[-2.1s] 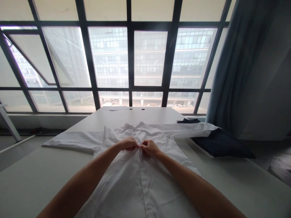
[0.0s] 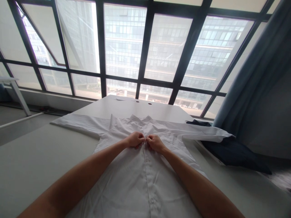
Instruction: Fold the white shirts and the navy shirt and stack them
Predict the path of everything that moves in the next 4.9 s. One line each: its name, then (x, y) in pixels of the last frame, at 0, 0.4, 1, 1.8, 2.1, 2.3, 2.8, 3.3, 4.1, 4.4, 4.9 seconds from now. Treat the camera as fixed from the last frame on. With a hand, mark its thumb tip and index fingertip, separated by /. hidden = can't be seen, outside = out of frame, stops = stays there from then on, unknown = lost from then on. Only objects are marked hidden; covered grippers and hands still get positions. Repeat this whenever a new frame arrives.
white button-up shirt: (145, 161) (145, 161) (143, 162) (143, 158) (143, 159) (143, 159) (143, 160) (143, 159) (142, 158) (142, 154) (142, 142)
left hand: (145, 139)/(143, 142) (142, 138)/(141, 135) stops
right hand: (147, 139)/(147, 143) (147, 139)/(146, 141) (143, 136)/(147, 137) (145, 134)/(145, 136) (146, 134)/(146, 137) (145, 135)/(145, 137) (145, 136)/(144, 137) (143, 135)/(143, 137) (146, 135)/(150, 129) (146, 131)/(152, 126) (147, 122)/(151, 120)

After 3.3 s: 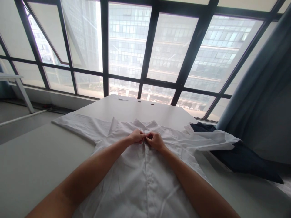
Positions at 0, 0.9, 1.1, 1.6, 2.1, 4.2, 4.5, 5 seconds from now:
white button-up shirt: (145, 162) (145, 161) (144, 157) (144, 144) (146, 142) (150, 152) stops
left hand: (150, 135)/(144, 139) (143, 135)/(138, 129) (145, 132)/(141, 125) (147, 123)/(145, 120) (145, 121)/(147, 119) (131, 137)/(133, 134) (122, 132)/(130, 131) (115, 121)/(117, 121)
right hand: (145, 137)/(146, 139) (149, 137)/(153, 130) (148, 133)/(154, 128) (149, 124)/(154, 121) (150, 127)/(152, 125) (170, 163)/(169, 158) (166, 178)/(163, 157) (181, 178)/(176, 165)

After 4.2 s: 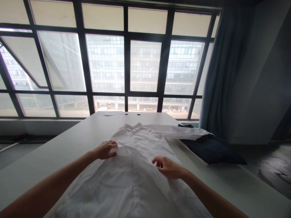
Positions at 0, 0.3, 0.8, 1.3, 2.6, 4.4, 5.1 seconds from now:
left hand: (117, 154)/(119, 150) (108, 150)/(116, 147) (100, 140)/(102, 140) (98, 148)/(96, 147) (118, 146)/(115, 141) (115, 137)/(114, 134) (110, 148)/(110, 142)
right hand: (154, 171)/(153, 166) (151, 189)/(148, 167) (163, 184)/(159, 172) (167, 195)/(166, 186) (140, 191)/(134, 169) (138, 195)/(134, 171) (138, 188)/(136, 169)

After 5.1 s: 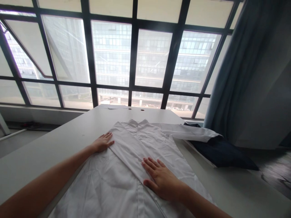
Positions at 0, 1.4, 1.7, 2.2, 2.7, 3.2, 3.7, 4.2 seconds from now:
white button-up shirt: (136, 163) hidden (135, 173) (136, 171) (135, 170) stops
left hand: (113, 142)/(113, 135) (110, 138)/(114, 136) (123, 172)/(132, 152) (110, 174)/(110, 172) (110, 203)/(117, 196) (114, 209)/(120, 197) (111, 194)/(112, 190) (113, 170)/(116, 154)

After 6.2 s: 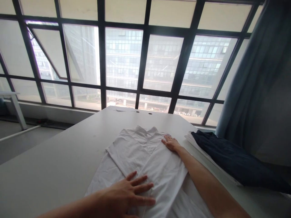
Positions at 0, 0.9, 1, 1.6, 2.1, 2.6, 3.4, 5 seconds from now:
white button-up shirt: (143, 171) (146, 177) (145, 177) (145, 176) (144, 176) (145, 170) (146, 165) (156, 175)
left hand: outside/(159, 202) (137, 184)/(142, 168) (137, 184)/(141, 168) (137, 184)/(142, 169) (137, 176)/(140, 164) (122, 157)/(120, 147) (119, 144)/(116, 137) unknown
right hand: (162, 139)/(164, 135) (148, 196)/(145, 172) (160, 175)/(158, 161) (160, 164)/(159, 154) (146, 176)/(145, 161) (161, 150)/(165, 144) (177, 149)/(181, 145) (192, 172)/(187, 170)

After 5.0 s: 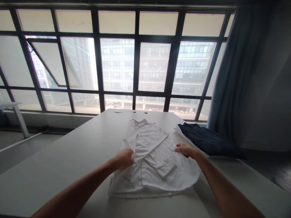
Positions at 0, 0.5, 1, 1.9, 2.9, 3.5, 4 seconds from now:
white button-up shirt: (149, 157) (149, 157) (149, 158) (142, 158) (146, 158) (146, 159) (148, 160)
right hand: (176, 152)/(173, 151) (173, 151)/(171, 149) (172, 148)/(169, 147) (142, 159)/(141, 158) (149, 161)/(151, 164) (148, 172)/(152, 174) (156, 179)/(161, 182)

